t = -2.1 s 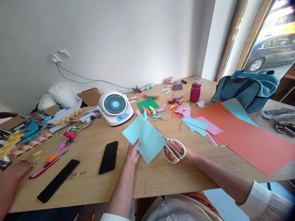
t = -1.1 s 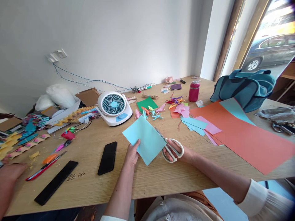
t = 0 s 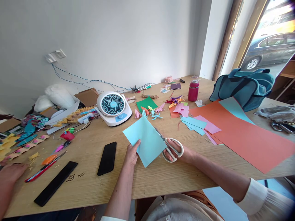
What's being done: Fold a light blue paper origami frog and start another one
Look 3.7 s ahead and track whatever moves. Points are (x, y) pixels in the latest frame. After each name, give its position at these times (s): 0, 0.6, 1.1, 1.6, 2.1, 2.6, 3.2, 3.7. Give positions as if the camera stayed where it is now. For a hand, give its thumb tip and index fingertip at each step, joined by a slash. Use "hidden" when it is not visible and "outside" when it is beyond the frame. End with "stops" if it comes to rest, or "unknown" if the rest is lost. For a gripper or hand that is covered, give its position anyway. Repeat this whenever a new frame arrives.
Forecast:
light blue paper sheet: (144, 141) (146, 141) (147, 142) (148, 142) (149, 142) stops
left hand: (141, 140)/(140, 137) (142, 139)/(141, 138) (144, 140)/(143, 138) (145, 140)/(144, 138) (146, 140)/(145, 138) (146, 141)/(145, 138) stops
right hand: (169, 138)/(164, 152) (168, 138)/(165, 151) (169, 137)/(171, 154) (169, 136)/(171, 155) (170, 136)/(173, 154) (170, 136)/(169, 149) stops

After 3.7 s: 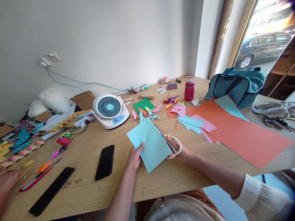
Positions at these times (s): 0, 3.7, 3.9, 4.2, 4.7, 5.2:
white-handled scissors: (170, 144) hidden (173, 137) (174, 133) (184, 121) (208, 124)
light blue paper sheet: (149, 144) (156, 149) (157, 149) (152, 145) (146, 143) (147, 145)
left hand: (145, 143)/(145, 140) (150, 146)/(151, 143) (151, 147)/(151, 143) (147, 144)/(147, 140) (142, 141)/(140, 139) (142, 142)/(140, 140)

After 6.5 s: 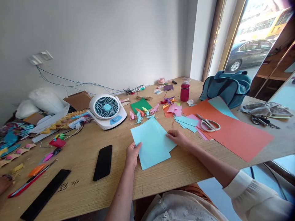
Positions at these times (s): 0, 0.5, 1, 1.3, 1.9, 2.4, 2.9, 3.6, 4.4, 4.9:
light blue paper sheet: (150, 144) (148, 143) (147, 143) (147, 142) (147, 140) (151, 140) (138, 134) (155, 143) (155, 145) (159, 152)
light blue paper sheet: (166, 138) (174, 119) (191, 118) stops
left hand: (144, 142)/(142, 140) (141, 141)/(139, 140) (141, 141)/(139, 140) (139, 141)/(138, 139) (139, 140)/(138, 137) (141, 141)/(140, 137) (131, 141)/(131, 137) (147, 150)/(147, 142) (156, 157)/(162, 150) (154, 160)/(165, 160)
right hand: (166, 135)/(170, 139) (185, 120)/(184, 124) (202, 116)/(206, 111) (178, 125)/(175, 124) (164, 138)/(160, 132) (166, 132)/(165, 134) (162, 167)/(154, 158) (169, 146)/(161, 145) (175, 146)/(170, 145) (179, 145)/(173, 147)

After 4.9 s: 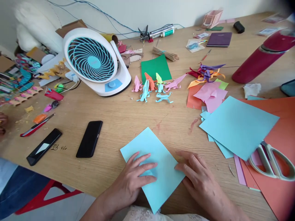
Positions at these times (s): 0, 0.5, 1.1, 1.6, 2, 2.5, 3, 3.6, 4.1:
light blue paper sheet: (153, 166) (153, 167) (147, 173) (139, 158) (140, 153) (131, 151) (129, 149) (136, 152) (140, 154)
left hand: (141, 175)/(157, 181) (132, 177)/(135, 160) (146, 205)/(153, 198) (113, 169)/(123, 172) (114, 163)/(124, 159) (106, 163)/(112, 161) (137, 164)/(144, 164) (146, 158)/(144, 160) (148, 154)/(153, 155)
right hand: (186, 171)/(176, 170) (178, 190)/(172, 192) (165, 211)/(157, 207) (173, 171)/(166, 169) (174, 168)/(167, 165) (159, 172)/(154, 170) (157, 170)/(154, 159) (165, 160)/(162, 159) (164, 157)/(163, 150)

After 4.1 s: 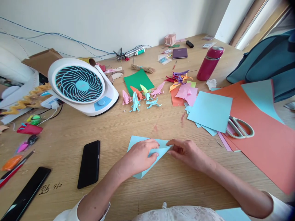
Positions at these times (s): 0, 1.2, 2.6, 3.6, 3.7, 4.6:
light blue paper sheet: (148, 157) (147, 162) (154, 156) (160, 164) (160, 166) (169, 169)
left hand: (156, 154)/(160, 153) (156, 152)/(153, 155) (156, 143)/(154, 145) (157, 154)/(155, 157) (157, 155)/(154, 158) (179, 150)/(176, 150)
right hand: (170, 151)/(166, 147) (173, 153)/(174, 152) (181, 139)/(182, 140) (182, 144)/(178, 143) (182, 145)/(179, 144) (192, 148)/(187, 145)

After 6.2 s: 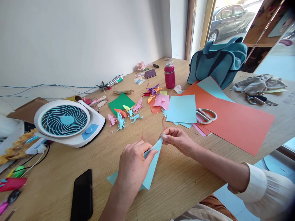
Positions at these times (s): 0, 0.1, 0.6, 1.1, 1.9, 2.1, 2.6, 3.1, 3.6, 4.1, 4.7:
light blue paper sheet: (149, 166) (149, 166) (149, 167) (148, 165) (146, 164) (145, 166) (142, 169) (139, 172) stops
left hand: (155, 150)/(151, 156) (154, 150)/(151, 156) (154, 150)/(152, 156) (153, 150)/(149, 155) (151, 150)/(148, 156) (151, 150)/(148, 155) (151, 150)/(148, 157) (149, 153)/(147, 158) stops
right hand: (163, 137)/(163, 139) (163, 137)/(163, 139) (163, 137)/(164, 140) (164, 136)/(165, 140) (163, 138)/(164, 141) (162, 138)/(164, 142) (161, 139)/(163, 142) (159, 143)/(162, 146) (160, 143)/(164, 147) (161, 143)/(165, 147) (160, 149)/(163, 150)

